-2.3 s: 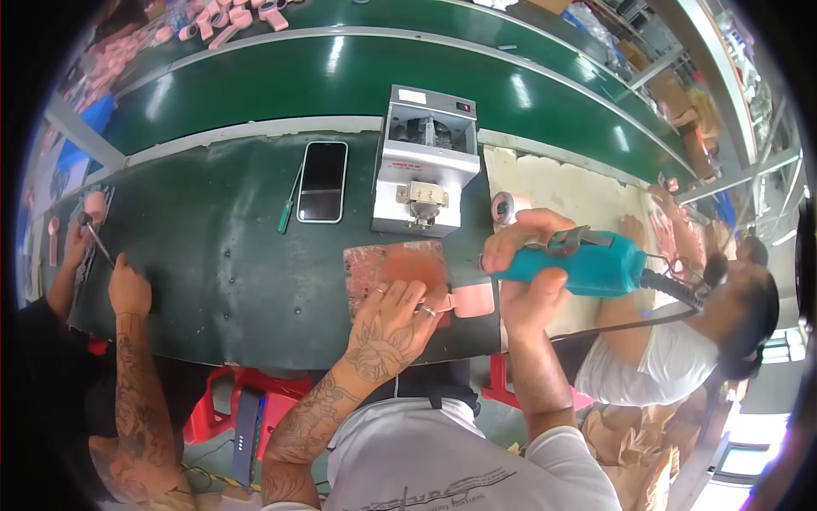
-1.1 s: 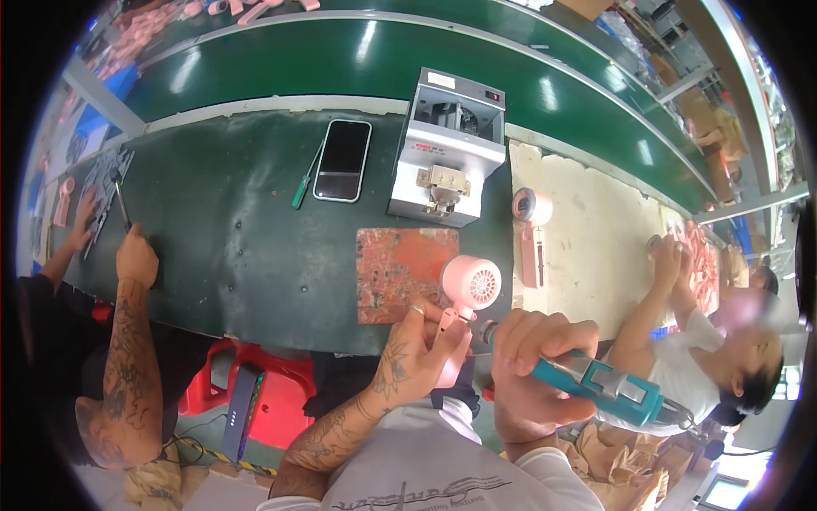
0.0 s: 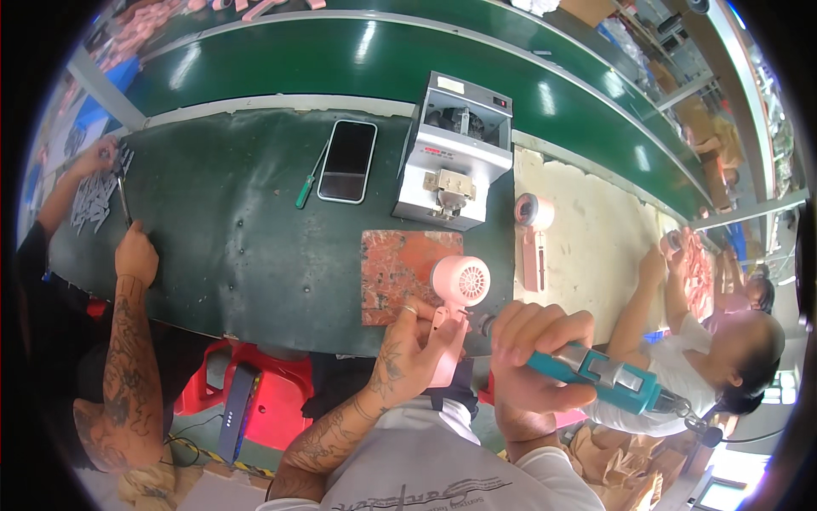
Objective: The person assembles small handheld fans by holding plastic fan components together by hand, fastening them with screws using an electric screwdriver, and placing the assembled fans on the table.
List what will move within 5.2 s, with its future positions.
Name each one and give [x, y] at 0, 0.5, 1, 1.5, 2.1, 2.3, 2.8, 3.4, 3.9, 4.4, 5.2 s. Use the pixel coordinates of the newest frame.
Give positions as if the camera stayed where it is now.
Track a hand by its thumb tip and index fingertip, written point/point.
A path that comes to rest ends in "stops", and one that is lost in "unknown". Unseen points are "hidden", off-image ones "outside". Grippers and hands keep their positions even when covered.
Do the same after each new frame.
teal electric screwdriver: [594, 372] [606, 197] [596, 237] [596, 237] [596, 237] [596, 237] [566, 236] [620, 337] [608, 315] [621, 300] [552, 202]
pink handheld fan: [452, 309] [423, 315] [434, 311] [614, 393] [608, 249] [621, 248] stops
pink handheld fan: [534, 238] [534, 238] [534, 238] [534, 238] [534, 238] [534, 238] [534, 238] [530, 235] [504, 276] [466, 276] [459, 269]
left hand: [448, 319]/[442, 319] [400, 311]/[441, 311] [427, 322]/[441, 300] [501, 398]/[515, 369] [441, 368]/[450, 357] [414, 352]/[424, 344] [410, 335]/[420, 330] [546, 259]/[519, 245] [492, 296]/[489, 273] [451, 282]/[447, 264] [455, 283]/[449, 250]
right hand: [595, 414]/[546, 340] [573, 177]/[585, 137] [514, 322]/[551, 289] [573, 386]/[581, 367] [604, 265]/[625, 265] [607, 295]/[619, 291] [477, 236]/[504, 200] [603, 346]/[559, 285] [561, 313]/[562, 286] [600, 299]/[547, 261] [510, 191]/[488, 189]

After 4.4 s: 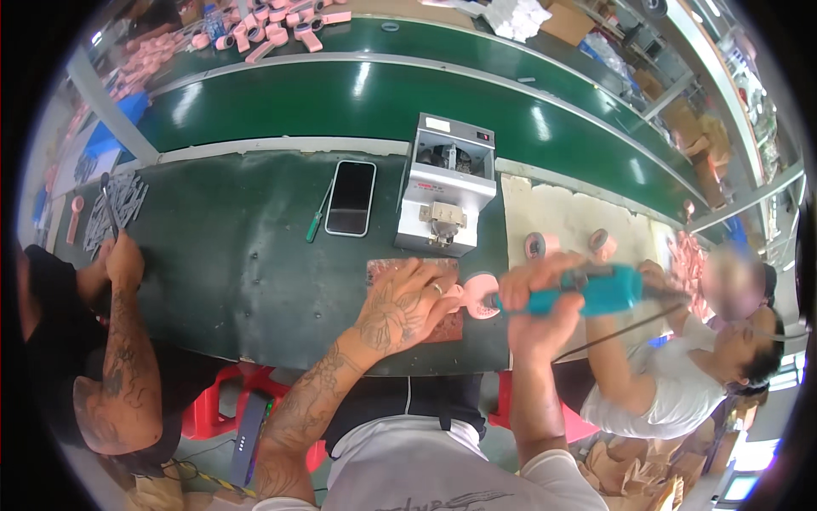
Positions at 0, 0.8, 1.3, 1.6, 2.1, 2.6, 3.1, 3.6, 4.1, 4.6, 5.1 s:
teal electric screwdriver: [581, 293] [516, 220] [513, 234] [508, 230] [497, 196] [525, 253] [525, 258] [529, 246] [589, 365] [596, 376] [600, 347]
pink handheld fan: [462, 296] [454, 290] [456, 292] [456, 289] [454, 292] [455, 290] [456, 290] [456, 282] [278, 259] [163, 240] hidden
pink handheld fan: [541, 250] [541, 250] [541, 250] [541, 250] [541, 250] [541, 250] [541, 250] [541, 250] [541, 250] [556, 270] [519, 288]
left hand: [449, 303]/[445, 287] [453, 304]/[445, 274] [453, 306]/[443, 281] [455, 305]/[439, 283] [447, 303]/[441, 280] [444, 304]/[438, 282] [441, 304]/[448, 282] [443, 303]/[447, 279] [260, 272]/[266, 260] [556, 301]/[553, 275] [475, 300]/[482, 279]
right hand: [578, 301]/[531, 275] [491, 216]/[475, 216] [488, 240]/[479, 238] [489, 241]/[478, 246] [470, 195]/[461, 191] [508, 251]/[489, 239] [501, 267]/[484, 258] [495, 276]/[479, 268] [570, 388]/[528, 355] [537, 395]/[519, 360] [547, 369]/[522, 340]

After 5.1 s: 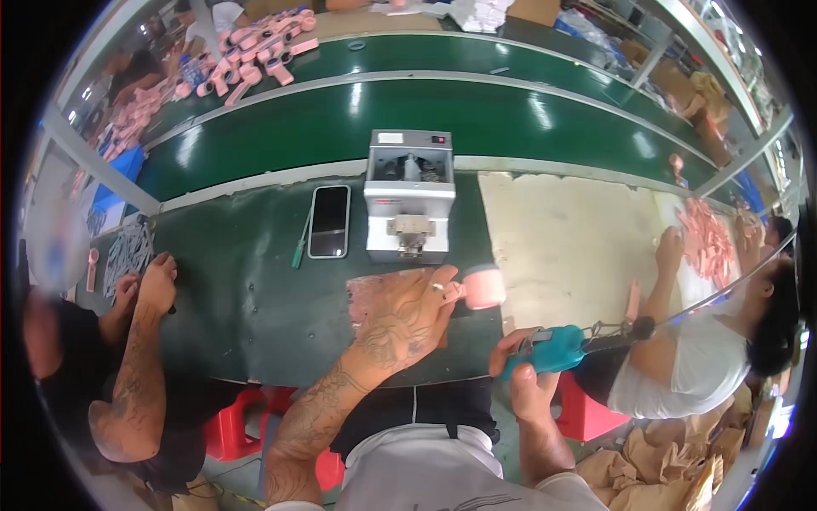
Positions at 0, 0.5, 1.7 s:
teal electric screwdriver: [546, 351] [492, 219] [469, 234]
pink handheld fan: [462, 291] [406, 307] [400, 300]
left hand: [448, 304]/[451, 283] [419, 306]/[419, 287] [427, 316]/[413, 291]
right hand: [520, 372]/[502, 340] [452, 224]/[438, 207] [425, 241]/[427, 237]

